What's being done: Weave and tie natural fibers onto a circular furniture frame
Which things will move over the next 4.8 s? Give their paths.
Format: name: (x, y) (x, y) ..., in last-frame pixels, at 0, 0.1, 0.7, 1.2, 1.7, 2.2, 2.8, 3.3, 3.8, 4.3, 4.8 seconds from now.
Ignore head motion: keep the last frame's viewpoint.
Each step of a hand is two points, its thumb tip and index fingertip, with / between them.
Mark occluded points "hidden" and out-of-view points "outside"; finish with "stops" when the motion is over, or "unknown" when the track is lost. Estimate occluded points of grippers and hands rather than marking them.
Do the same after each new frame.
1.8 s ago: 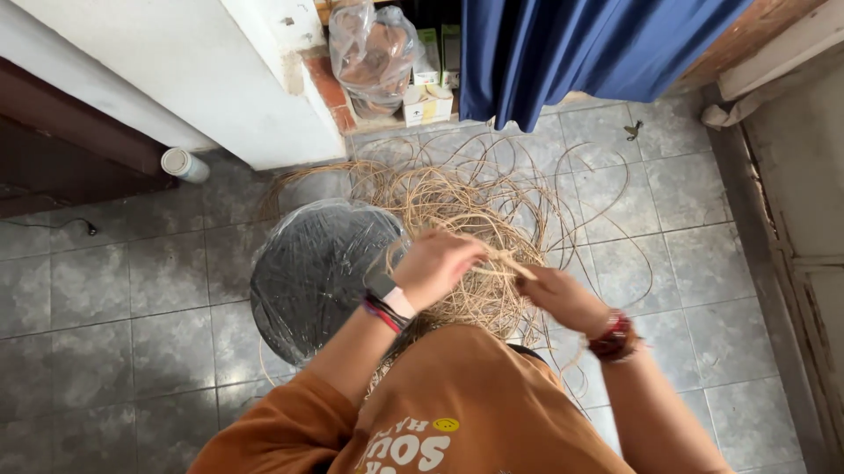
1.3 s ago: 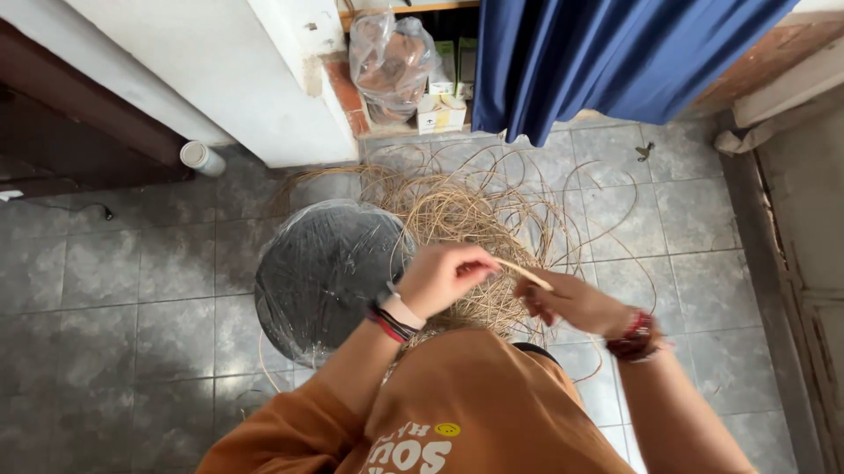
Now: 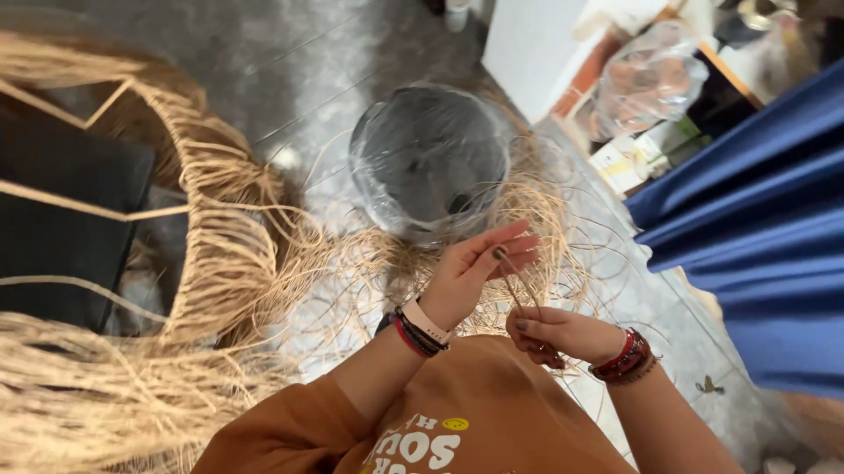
long tan fiber strand: (518, 284) (510, 294) (465, 307) (514, 384) (509, 384) (432, 283) (295, 320) (202, 383) (138, 405) (61, 365) (56, 296)
left hand: (505, 247)/(525, 223) (494, 260)/(517, 234) (420, 257)/(436, 271) (438, 318)/(430, 252) (388, 316)/(392, 301) (298, 299)/(306, 292) (271, 387)/(253, 398) (218, 434)/(206, 440) (151, 420)/(130, 411) (12, 455)/(30, 442) (55, 353)/(60, 352)
right hand: (519, 325)/(503, 328) (512, 329)/(499, 334) (501, 345)/(488, 334) (546, 429)/(542, 432) outside (524, 300)/(536, 313) (353, 292)/(354, 287) (217, 352)/(228, 347) (141, 379)/(148, 379) (112, 293)/(122, 288) (62, 225)/(56, 237)

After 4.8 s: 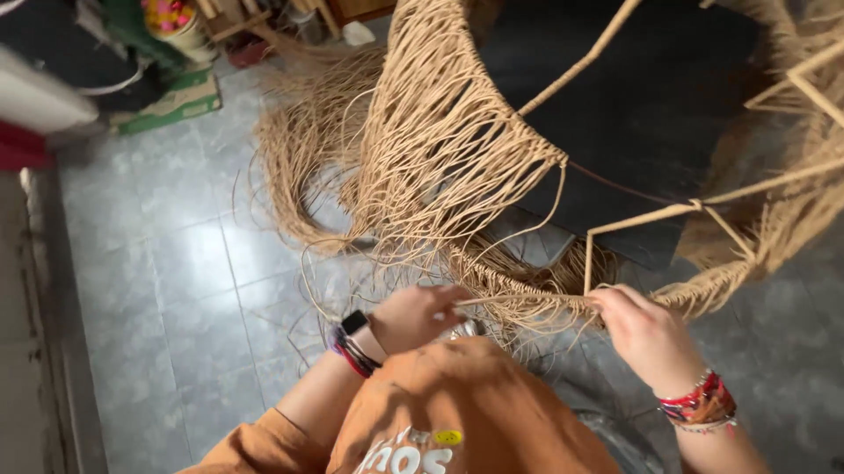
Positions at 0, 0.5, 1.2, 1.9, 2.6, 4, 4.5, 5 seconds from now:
long tan fiber strand: (527, 299) (610, 127) (620, 210) (613, 209) (585, 209) (571, 197) (563, 196) (565, 192)
left hand: (470, 313)/(469, 297) (570, 253)/(594, 225) (619, 261)/(617, 256) (592, 272)/(584, 270) (571, 290)/(568, 300) (551, 259)/(553, 263) (525, 292)/(515, 293) (553, 279)/(556, 267)
right hand: (602, 310)/(591, 299) (648, 159)/(644, 150) (615, 264)/(605, 255) (606, 243)/(600, 241) (583, 224)/(577, 219) (583, 211)/(564, 209) (576, 213)/(560, 205) (569, 218)/(561, 203)

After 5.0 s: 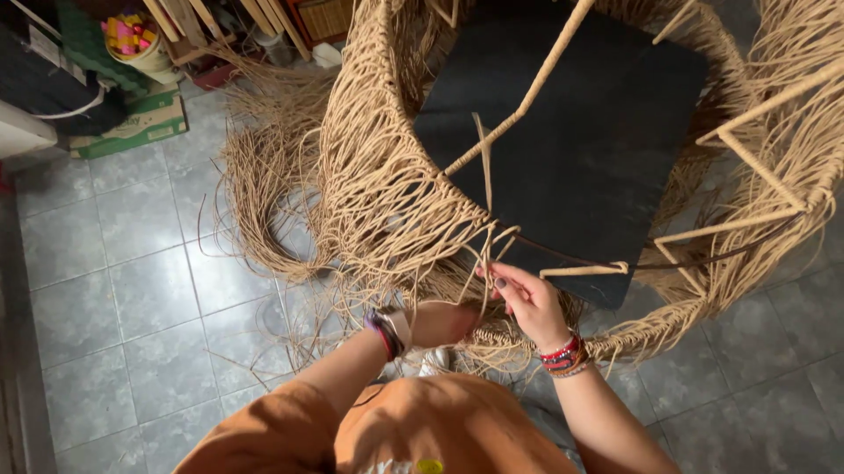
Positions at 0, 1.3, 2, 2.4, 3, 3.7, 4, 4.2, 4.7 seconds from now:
long tan fiber strand: (494, 253) (508, 240) (491, 220) (492, 266) (432, 258) hidden hidden hidden hidden
left hand: (484, 343)/(489, 328) (502, 181)/(507, 185) (478, 139)/(487, 153) (490, 307)/(502, 317) (389, 287)/(381, 265) outside outside outside outside
right hand: (495, 282)/(490, 265) (510, 292)/(493, 290) (505, 304)/(489, 304) (492, 338)/(491, 345) (502, 248)/(511, 221) outside outside outside outside

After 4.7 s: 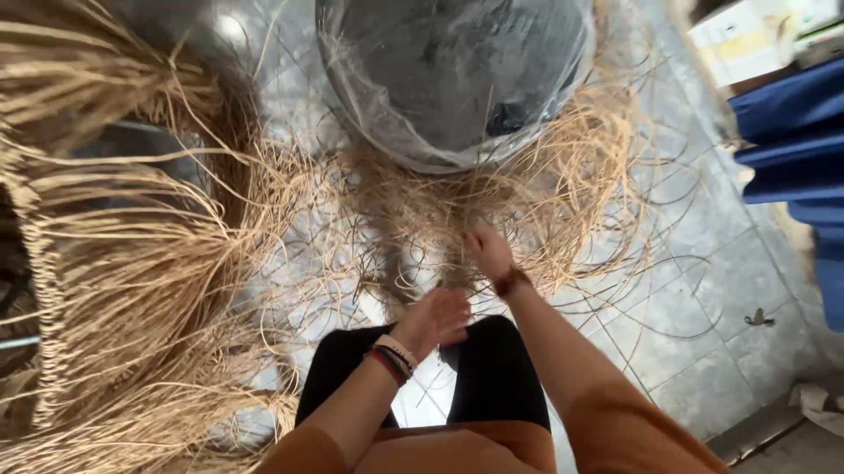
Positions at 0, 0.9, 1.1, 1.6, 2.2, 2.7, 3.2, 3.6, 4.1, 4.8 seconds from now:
left hand: (445, 284)/(464, 291) outside outside outside outside outside outside outside outside outside
right hand: (465, 232)/(469, 240) outside/(798, 373) outside outside outside outside outside outside outside outside

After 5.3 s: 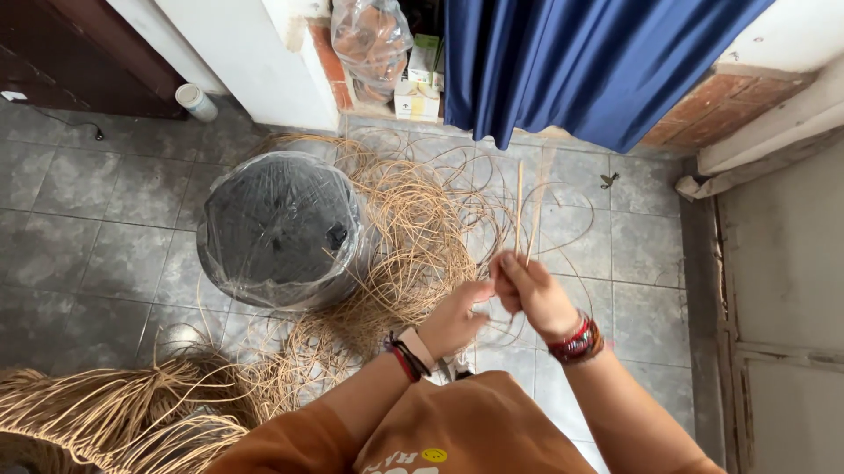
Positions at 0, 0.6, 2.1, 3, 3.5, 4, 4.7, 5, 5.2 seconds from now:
long tan fiber strand: (521, 250) (505, 285) (377, 293) outside outside outside outside outside outside
left hand: (492, 313)/(503, 293) (499, 243)/(523, 244) (346, 351)/(349, 358) outside outside outside outside outside outside
right hand: (506, 256)/(490, 277) (500, 320)/(494, 338) (408, 265)/(404, 267) outside outside outside outside outside outside

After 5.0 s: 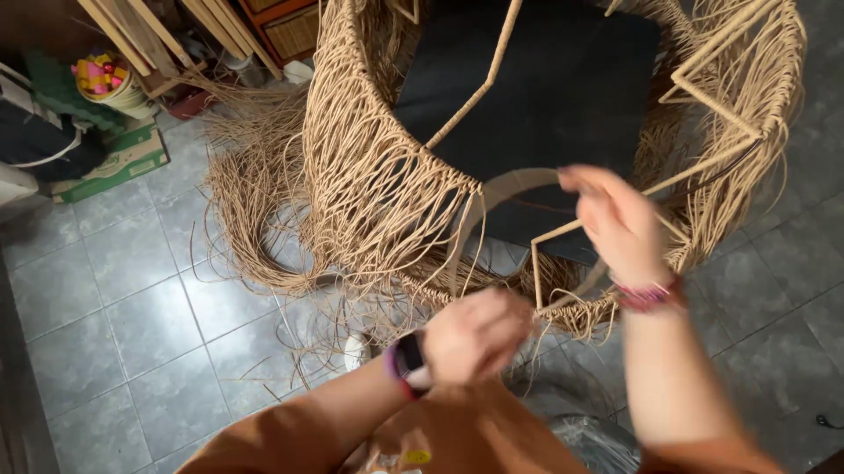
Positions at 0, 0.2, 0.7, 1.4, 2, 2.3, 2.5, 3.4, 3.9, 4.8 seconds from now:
long tan fiber strand: (521, 179) (511, 195) (528, 228) (547, 233) (515, 229) (509, 231) (506, 236) (499, 236) (495, 236) (493, 233)
left hand: (516, 331)/(531, 318) (509, 241)/(507, 192) (516, 300)/(519, 291) (540, 212)/(535, 214) (481, 278)/(492, 290) (489, 311)/(503, 311) (492, 312)/(496, 325) (497, 309)/(499, 321) (487, 320)/(502, 331) (487, 299)/(497, 302)
right hand: (586, 200)/(566, 189) (534, 187)/(529, 184) (531, 270)/(513, 259) (548, 264)/(540, 255) (512, 266)/(509, 263) (506, 262)/(502, 262) (502, 261)/(499, 260) (493, 263)/(482, 257) (524, 248)/(474, 255) (524, 247)/(471, 250)

